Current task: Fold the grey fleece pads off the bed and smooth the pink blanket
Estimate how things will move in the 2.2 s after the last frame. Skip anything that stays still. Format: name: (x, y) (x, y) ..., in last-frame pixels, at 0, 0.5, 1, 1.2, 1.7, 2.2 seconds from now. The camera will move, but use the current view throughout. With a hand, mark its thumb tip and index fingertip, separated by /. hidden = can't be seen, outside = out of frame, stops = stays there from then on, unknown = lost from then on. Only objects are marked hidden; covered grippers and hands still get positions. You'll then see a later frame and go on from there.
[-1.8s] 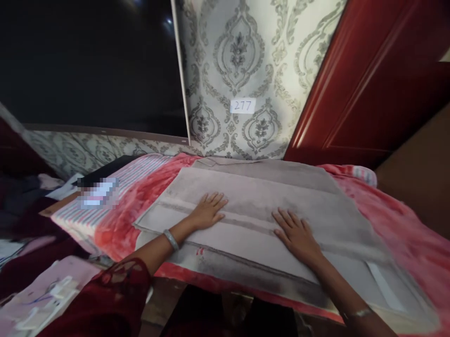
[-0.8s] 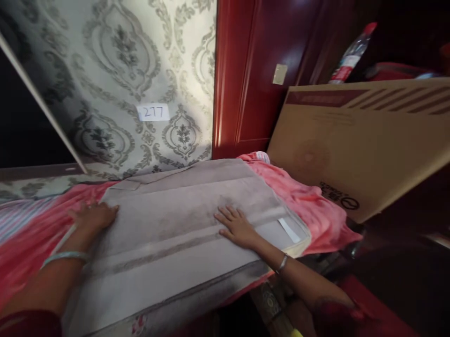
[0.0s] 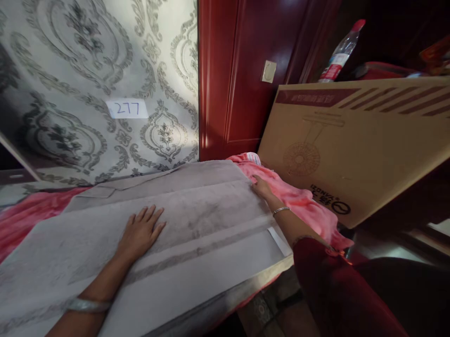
left hand: (161, 223)/(161, 210) (163, 223)/(162, 210) (172, 224)/(174, 211) (201, 232)/(206, 215) (172, 205)/(169, 197) (182, 211)/(182, 198)
right hand: (253, 186)/(253, 176) (249, 181)/(246, 178) (225, 199)/(222, 189) (214, 222)/(207, 209) (239, 193)/(236, 186) (222, 208)/(222, 196)

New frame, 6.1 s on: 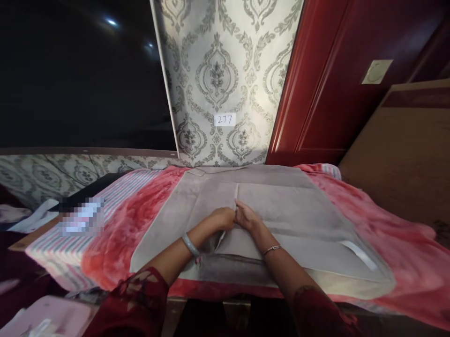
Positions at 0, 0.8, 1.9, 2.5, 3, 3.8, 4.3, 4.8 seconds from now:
left hand: (235, 224)/(236, 225) (209, 208)/(209, 203) (215, 214)/(215, 204) (217, 215)/(217, 204) (219, 215)/(217, 204) (218, 216)/(217, 203) (216, 216)/(216, 205) (238, 203)/(234, 192)
right hand: (233, 198)/(225, 200) (251, 204)/(250, 196) (260, 205)/(259, 197) (261, 203)/(261, 196) (266, 211)/(269, 198) (266, 210)/(264, 199) (264, 201)/(262, 192) (241, 192)/(242, 184)

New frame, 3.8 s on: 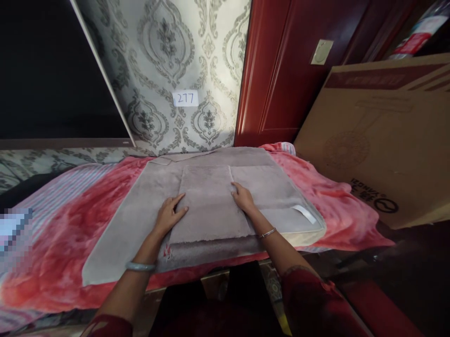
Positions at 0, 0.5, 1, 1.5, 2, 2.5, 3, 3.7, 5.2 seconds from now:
grey fleece pad with striped backing and white tag: (231, 200) (231, 200) (233, 197) (233, 197) (233, 197) (233, 197) (233, 197) (233, 197) (199, 205)
left hand: (186, 208)/(184, 194) (184, 208)/(183, 196) (207, 191)/(202, 180) (207, 176)/(208, 169) (208, 178)/(210, 173) (208, 177)/(210, 172) (207, 226)/(214, 207) (203, 222)/(209, 209) (143, 194)/(138, 198)
right hand: (233, 193)/(231, 183) (231, 184)/(230, 177) (209, 179)/(209, 171) (210, 180)/(211, 173) (208, 185)/(207, 176) (221, 250)/(205, 237) (199, 186)/(194, 178) (201, 190)/(197, 181) (266, 199)/(265, 191)

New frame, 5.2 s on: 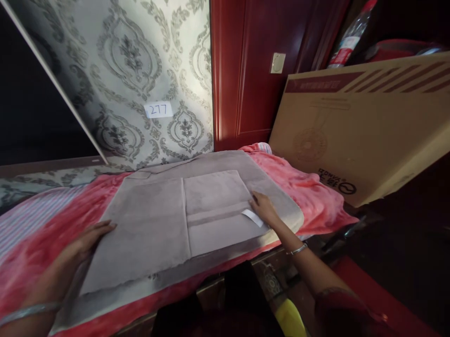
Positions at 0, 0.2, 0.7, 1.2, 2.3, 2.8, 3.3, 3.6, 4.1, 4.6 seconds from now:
grey fleece pad with striped backing and white tag: (183, 217) (184, 219) (188, 220) (184, 218) (163, 222) (164, 225) (157, 228) stops
left hand: (119, 215)/(114, 220) (117, 219)/(115, 217) (188, 192)/(186, 184) (189, 192)/(189, 186) (151, 212)/(154, 205) (146, 224)/(143, 211) (152, 225)/(149, 208) (182, 242)/(176, 221) (182, 244)/(175, 223) (182, 245)/(177, 223)
right hand: (249, 200)/(247, 192) (252, 197)/(251, 195) (244, 202)/(241, 199) (231, 188)/(227, 183) (210, 207)/(208, 204) (207, 209)/(205, 207) (201, 205)/(198, 202) (178, 230)/(172, 218) (160, 202)/(155, 192) (155, 203)/(153, 195)

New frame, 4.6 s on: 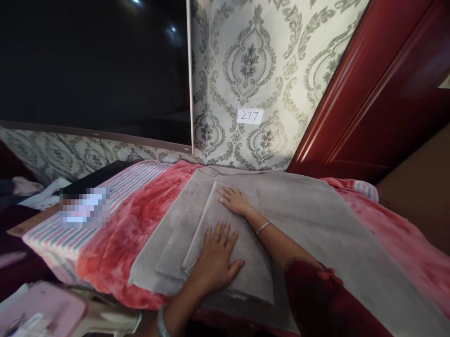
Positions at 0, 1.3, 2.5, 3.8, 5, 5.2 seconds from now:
left hand: (242, 264)/(239, 234) (218, 251)/(216, 229) (205, 228)/(200, 215) (210, 198)/(205, 201) (230, 207)/(228, 197) (217, 220)/(221, 209)
right hand: (220, 200)/(218, 190) (219, 223)/(218, 207) (266, 259)/(259, 240) (264, 262)/(258, 243) (263, 264)/(253, 247) (267, 263)/(255, 247)

